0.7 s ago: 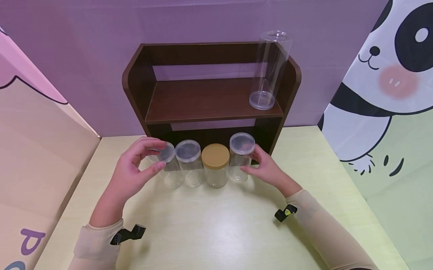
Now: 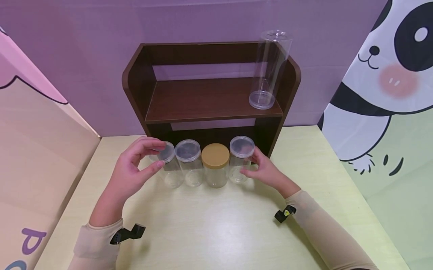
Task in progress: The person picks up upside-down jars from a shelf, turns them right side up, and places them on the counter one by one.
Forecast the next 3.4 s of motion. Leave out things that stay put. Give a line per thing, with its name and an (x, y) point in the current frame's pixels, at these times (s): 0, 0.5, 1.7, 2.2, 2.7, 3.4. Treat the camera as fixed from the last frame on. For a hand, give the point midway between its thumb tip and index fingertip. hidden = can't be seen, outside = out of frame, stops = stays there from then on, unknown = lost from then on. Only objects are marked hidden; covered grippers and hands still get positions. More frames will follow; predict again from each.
left hand: (159, 153) (158, 152) (136, 107) stops
right hand: (235, 160) (235, 160) (242, 159) (249, 153) (261, 131) (257, 89)

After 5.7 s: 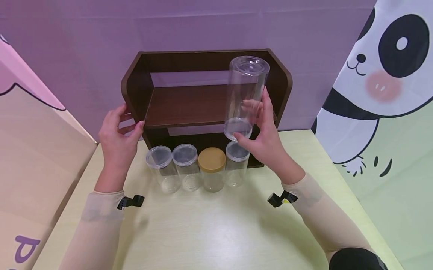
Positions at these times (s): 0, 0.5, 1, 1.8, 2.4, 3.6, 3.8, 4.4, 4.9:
tall clear plastic jar with translucent lid: (244, 99) (236, 121) (231, 136) (226, 149) (210, 169) (211, 170) (208, 170) (206, 172) (212, 169)
left hand: (135, 113) (135, 113) (135, 114) (126, 117) (201, 149) (205, 150) (200, 150) (181, 158) (177, 167)
right hand: (242, 113) (234, 132) (230, 148) (225, 158) (210, 178) (207, 183) (208, 183) (221, 178) (232, 168)

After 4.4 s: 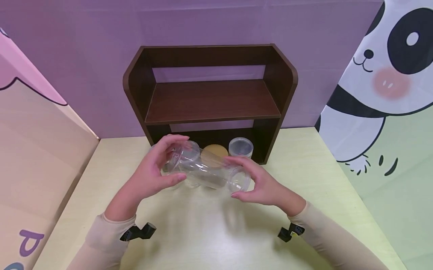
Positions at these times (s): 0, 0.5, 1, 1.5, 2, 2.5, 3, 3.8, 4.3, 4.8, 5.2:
tall clear plastic jar with translucent lid: (208, 170) (214, 166) (215, 163) (218, 162) (222, 161) (224, 166) (224, 175) (226, 176) (243, 168) (260, 159) (265, 154)
left hand: (183, 156) (179, 164) (180, 165) (185, 169) (191, 174) (199, 184) (210, 191) stops
right hand: (223, 175) (235, 166) (238, 159) (241, 151) (242, 147) (235, 152) (225, 160) (223, 161) (241, 152) (257, 143) (263, 139)

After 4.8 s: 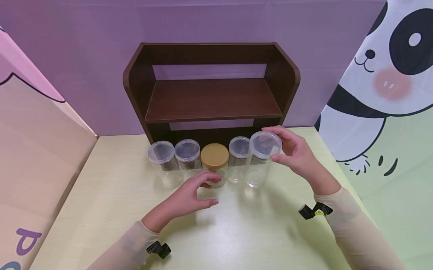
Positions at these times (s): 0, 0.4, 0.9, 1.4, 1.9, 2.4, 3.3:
tall clear plastic jar with translucent lid: (261, 159) (266, 153) (267, 150) (264, 153) (262, 158) stops
right hand: (258, 143) (264, 139) (267, 136) (264, 138) (261, 144) (260, 146) (264, 146)

